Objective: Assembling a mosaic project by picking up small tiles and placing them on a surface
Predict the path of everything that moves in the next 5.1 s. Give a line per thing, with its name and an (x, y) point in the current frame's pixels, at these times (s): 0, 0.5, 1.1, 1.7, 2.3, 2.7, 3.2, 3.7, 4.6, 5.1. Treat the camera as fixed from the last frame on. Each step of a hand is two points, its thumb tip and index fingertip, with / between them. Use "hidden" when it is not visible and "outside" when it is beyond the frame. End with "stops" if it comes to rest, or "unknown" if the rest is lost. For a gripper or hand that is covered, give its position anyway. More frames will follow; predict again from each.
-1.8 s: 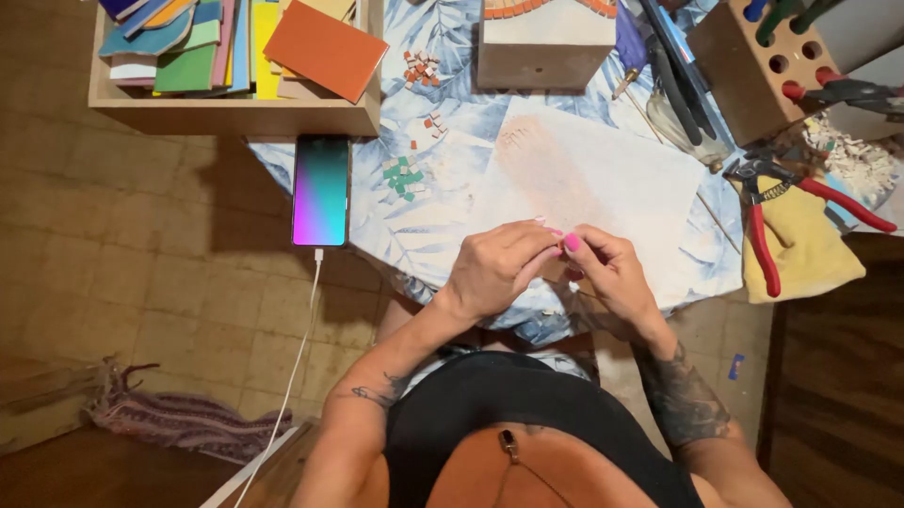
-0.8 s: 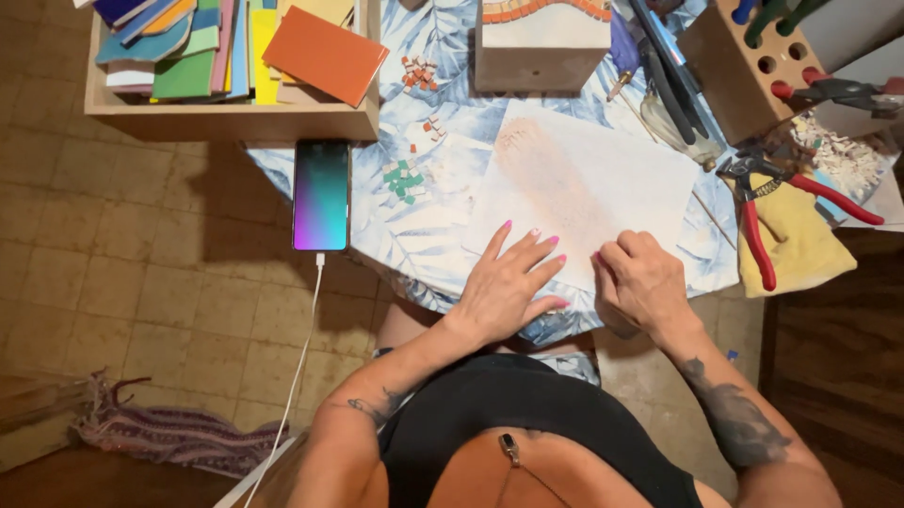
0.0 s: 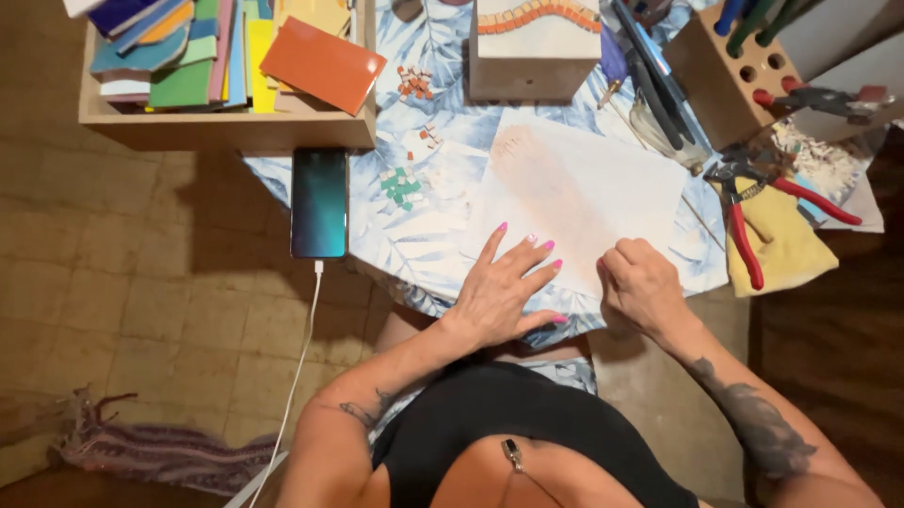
small orange mosaic tile: hidden hidden (567, 248) (557, 230) (556, 230) (549, 232) hidden hidden hidden hidden
left hand: (564, 320)/(559, 267) (564, 322)/(558, 267) (553, 259)/(576, 231) (548, 232)/(571, 212) (546, 246)/(552, 224) (547, 244)/(551, 225) (561, 295)/(550, 262) (555, 308)/(545, 260) (564, 322)/(548, 261) (474, 353)/(495, 360)
right hand: (602, 264)/(614, 271) (567, 240)/(579, 239) (578, 238)/(570, 260) (566, 220)/(552, 241) (566, 214)/(553, 236) (562, 220)/(557, 241) (590, 248)/(600, 251) (545, 218)/(555, 227) (503, 167)/(517, 171) (658, 240)/(657, 259)

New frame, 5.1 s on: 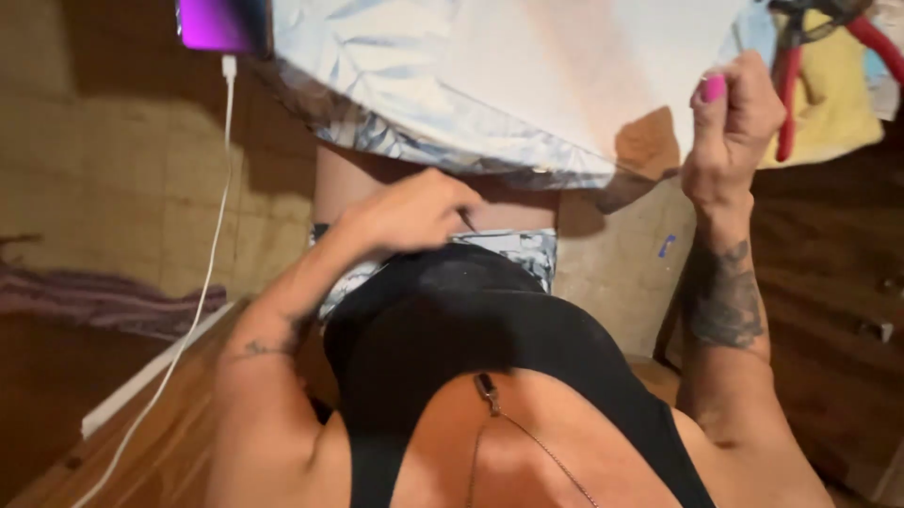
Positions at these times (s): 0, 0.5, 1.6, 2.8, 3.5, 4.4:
small orange mosaic tile: hidden hidden (572, 118) (582, 93) hidden (595, 95)
left hand: (450, 217)/(475, 227) (430, 220)/(431, 217) (573, 134)/(584, 102) (573, 102)/(590, 73) (554, 178)/(548, 113) (586, 103)/(609, 66)
right hand: (717, 75)/(701, 107) (624, 91)/(615, 113) (580, 112)/(566, 143) (593, 86)/(573, 120) (555, 18)/(568, 26) (608, 93)/(592, 118)

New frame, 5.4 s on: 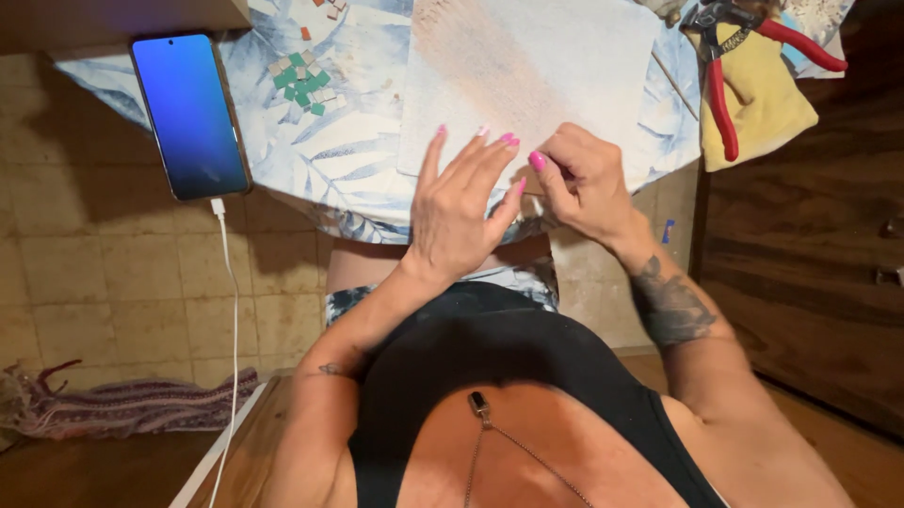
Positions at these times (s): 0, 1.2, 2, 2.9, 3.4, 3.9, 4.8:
small orange mosaic tile: hidden hidden (533, 159) (523, 165) (433, 77) (397, 97) hidden
left hand: (524, 181)/(519, 146) (508, 222)/(499, 168) (518, 168)/(528, 135) (518, 177)/(522, 159) (448, 154)/(438, 122) (392, 129)/(371, 91) (396, 177)/(397, 143)
right hand: (532, 156)/(539, 172) (433, 38)/(451, 42) (544, 153)/(540, 178) (539, 151)/(529, 172) (435, 67)/(446, 88) (392, 80)/(411, 114) outside

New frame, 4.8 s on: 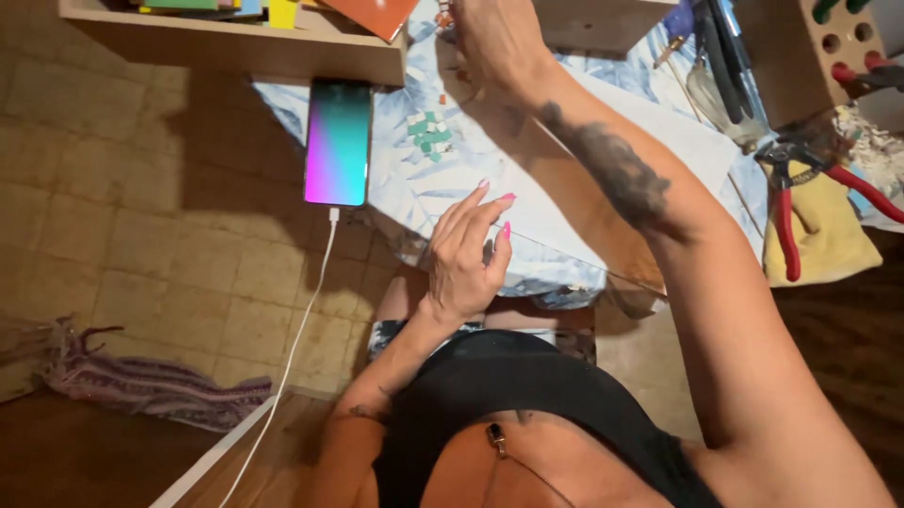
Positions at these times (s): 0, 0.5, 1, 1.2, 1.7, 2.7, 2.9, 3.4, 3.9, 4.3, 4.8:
small orange mosaic tile: hidden hidden hidden hidden (456, 24) hidden hidden (559, 231) (565, 238) hidden hidden
left hand: (501, 228)/(510, 201) (485, 228)/(493, 201) (484, 226)/(494, 201) (490, 228)/(498, 204) (493, 227)/(503, 203) (569, 247)/(574, 227) (567, 245)/(569, 233) (567, 237)/(561, 232) (570, 245)/(567, 237) (584, 280)/(581, 238) (582, 285)/(579, 241)
right hand: (473, 47)/(472, 21) (476, 43)/(471, 36) (469, 79)/(465, 66) (464, 75)/(467, 66) (455, 69)/(460, 64) (568, 235)/(582, 198) (561, 239)/(577, 199) (565, 228)/(562, 237) (568, 232)/(567, 243) (623, 243)/(635, 244) (547, 131)/(561, 141)

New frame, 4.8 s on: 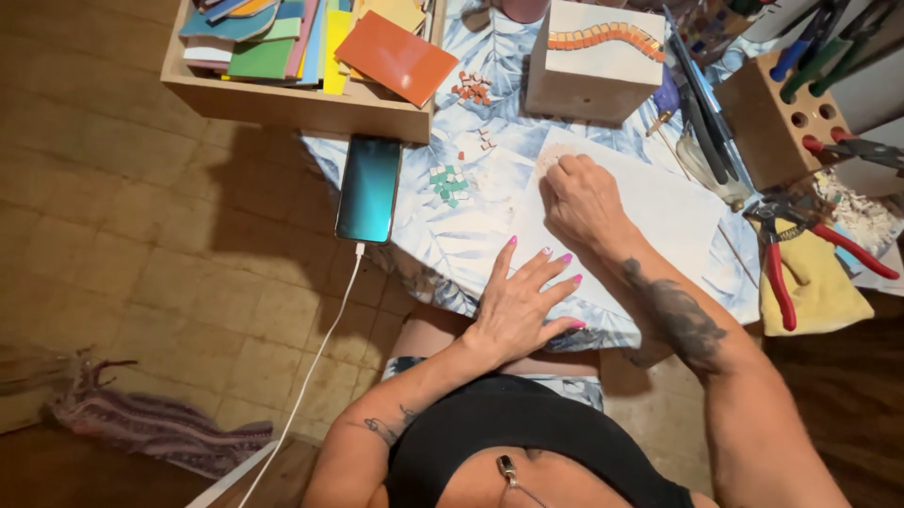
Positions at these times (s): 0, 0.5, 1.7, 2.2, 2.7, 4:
left hand: (581, 323)/(578, 283) (585, 331)/(578, 283) (599, 245)/(621, 222) (595, 252)/(604, 234) (601, 265)/(604, 241) (589, 343)/(586, 285)
right hand: (549, 185)/(562, 194) (583, 226)/(592, 232) (613, 232)/(602, 246) (612, 231)/(601, 257) (604, 244)/(600, 265) (557, 187)/(563, 191)

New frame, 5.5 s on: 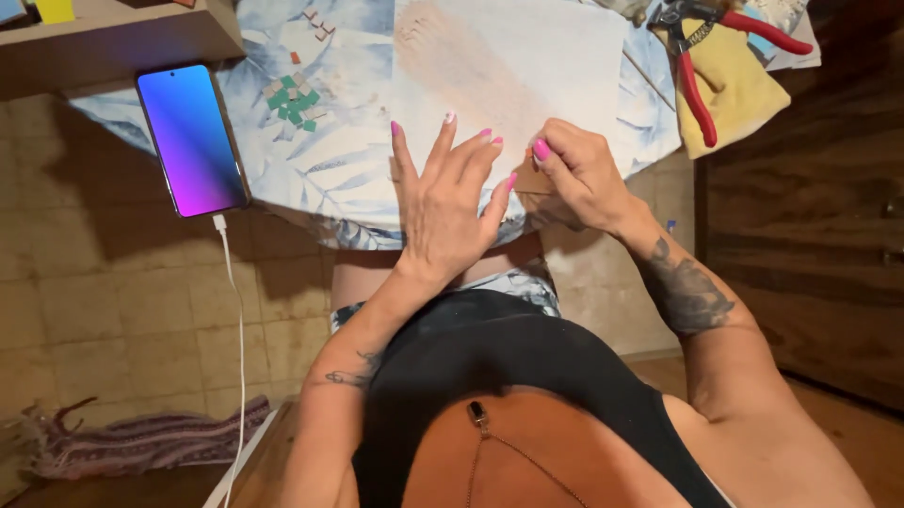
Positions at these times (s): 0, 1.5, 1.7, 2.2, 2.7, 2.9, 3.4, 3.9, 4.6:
left hand: (511, 179)/(501, 144) (517, 181)/(515, 159) (520, 201)/(498, 162) (523, 231)/(492, 166) (523, 231)/(489, 162) (522, 232)/(492, 161) (513, 174)/(508, 138) (517, 169)/(521, 152) (520, 194)/(505, 162)
right hand: (538, 146)/(537, 168) (525, 158)/(531, 176) (545, 165)/(559, 167) (423, 66)/(444, 72) (439, 76)/(453, 80) (448, 87)/(470, 91) (545, 147)/(540, 164) (531, 148)/(532, 174) (538, 173)/(550, 175)

